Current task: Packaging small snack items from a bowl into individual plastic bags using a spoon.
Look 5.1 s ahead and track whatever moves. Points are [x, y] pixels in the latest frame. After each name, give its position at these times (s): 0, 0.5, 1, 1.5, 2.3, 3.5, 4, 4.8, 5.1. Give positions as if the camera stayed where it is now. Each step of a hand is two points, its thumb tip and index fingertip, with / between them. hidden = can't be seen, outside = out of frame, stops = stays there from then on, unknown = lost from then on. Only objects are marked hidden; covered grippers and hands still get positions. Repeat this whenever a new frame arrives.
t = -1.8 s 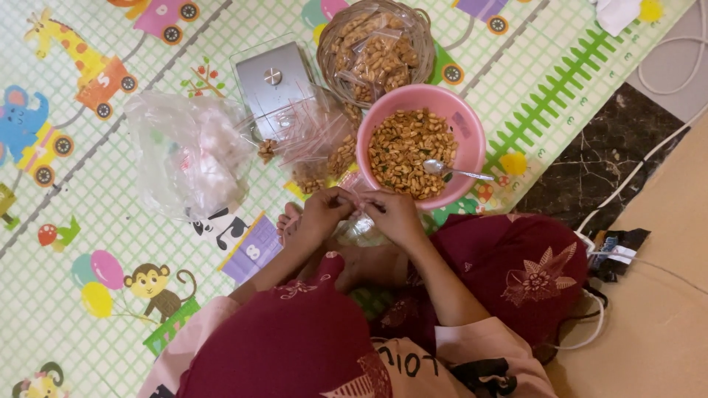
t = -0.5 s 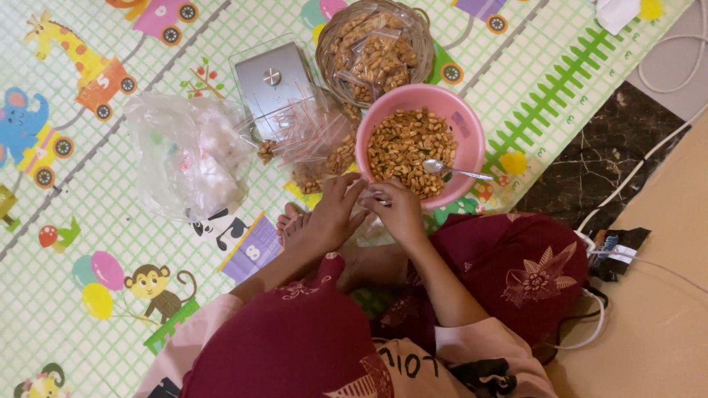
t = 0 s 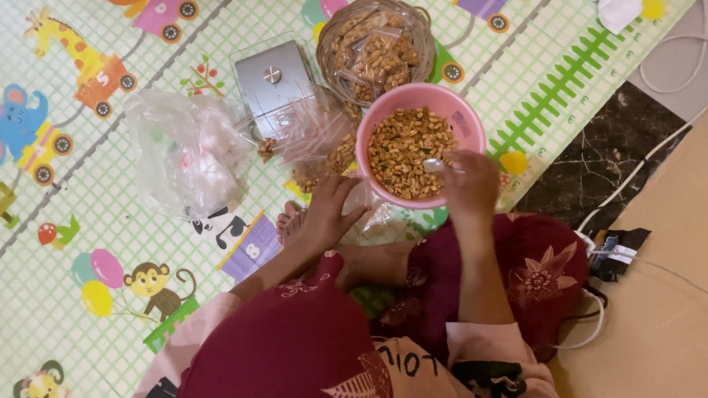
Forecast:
metal spoon: [451, 169] [440, 159] [430, 167] [435, 174] [419, 176] [413, 171] [416, 170] [421, 167] [415, 168]
right hand: [438, 170]/[445, 159] [438, 161]/[446, 153] [445, 158]/[443, 160] [444, 167]/[439, 170] [445, 174]/[436, 170] [423, 169]/[418, 166] [434, 163]/[428, 160] stops

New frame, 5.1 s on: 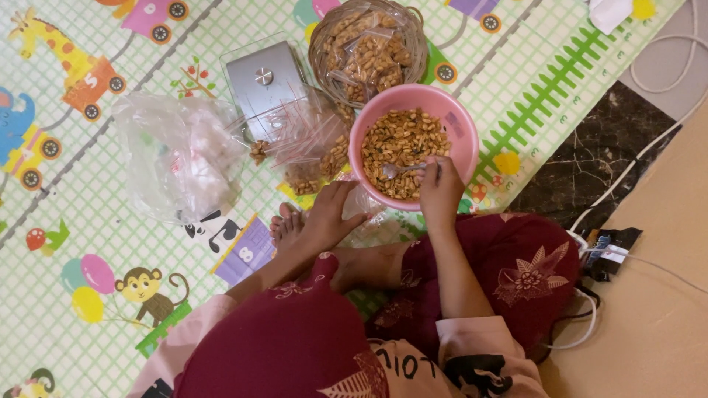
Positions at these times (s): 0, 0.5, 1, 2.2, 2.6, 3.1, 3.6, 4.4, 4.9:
metal spoon: [412, 168] [406, 169] [399, 162] [389, 184] [418, 167] [489, 158] [453, 160] [434, 168] [433, 174]
small clear plastic bag: [357, 201] [356, 202] [357, 202] [355, 199] [353, 201] [302, 168] [338, 169] [332, 166] [341, 182]
left hand: [366, 219]/[358, 183] [366, 220]/[358, 184] [366, 220]/[358, 184] [369, 212]/[352, 180] [365, 217]/[351, 184] [303, 193]/[310, 143] [336, 197]/[343, 150] [357, 175]/[328, 161] [358, 184]/[329, 172]
right hand: [433, 161]/[427, 159] [434, 166]/[426, 160] [418, 156]/[412, 155] [416, 175]/[409, 172] [456, 163]/[449, 160] [522, 159]/[514, 156] [478, 161]/[471, 159] [450, 156]/[445, 161] [443, 161]/[442, 169]

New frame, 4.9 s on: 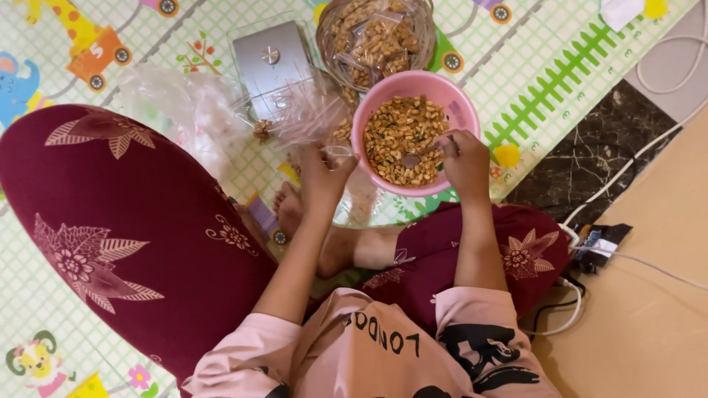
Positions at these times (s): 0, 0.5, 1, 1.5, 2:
metal spoon: [428, 151] [421, 157] [418, 158] [427, 152] [401, 160]
small clear plastic bag: [336, 157] [364, 173] [362, 173] [366, 176] [370, 175]
left hand: [353, 159]/[325, 146] [384, 179]/[360, 160] [383, 180]/[359, 162] [382, 186]/[363, 160] [383, 187]/[365, 162]
right hand: [438, 139]/[437, 147] [435, 146]/[432, 154] [435, 147]/[431, 156] [457, 143]/[448, 145] [426, 150]/[418, 152]

